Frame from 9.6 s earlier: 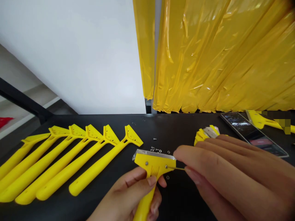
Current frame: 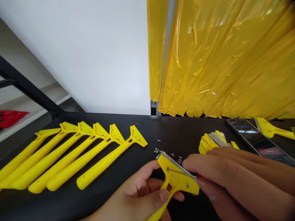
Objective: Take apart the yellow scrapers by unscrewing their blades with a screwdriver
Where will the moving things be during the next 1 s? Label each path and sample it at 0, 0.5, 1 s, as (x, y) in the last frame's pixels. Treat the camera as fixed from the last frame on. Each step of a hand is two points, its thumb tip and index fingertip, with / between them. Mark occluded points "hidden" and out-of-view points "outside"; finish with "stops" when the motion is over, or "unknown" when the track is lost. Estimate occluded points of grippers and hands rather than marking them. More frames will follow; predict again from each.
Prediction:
yellow scraper with blade: (171, 185) (171, 184) (164, 170)
left hand: (172, 187)/(171, 166) (173, 189)/(172, 166) (158, 183)/(176, 166)

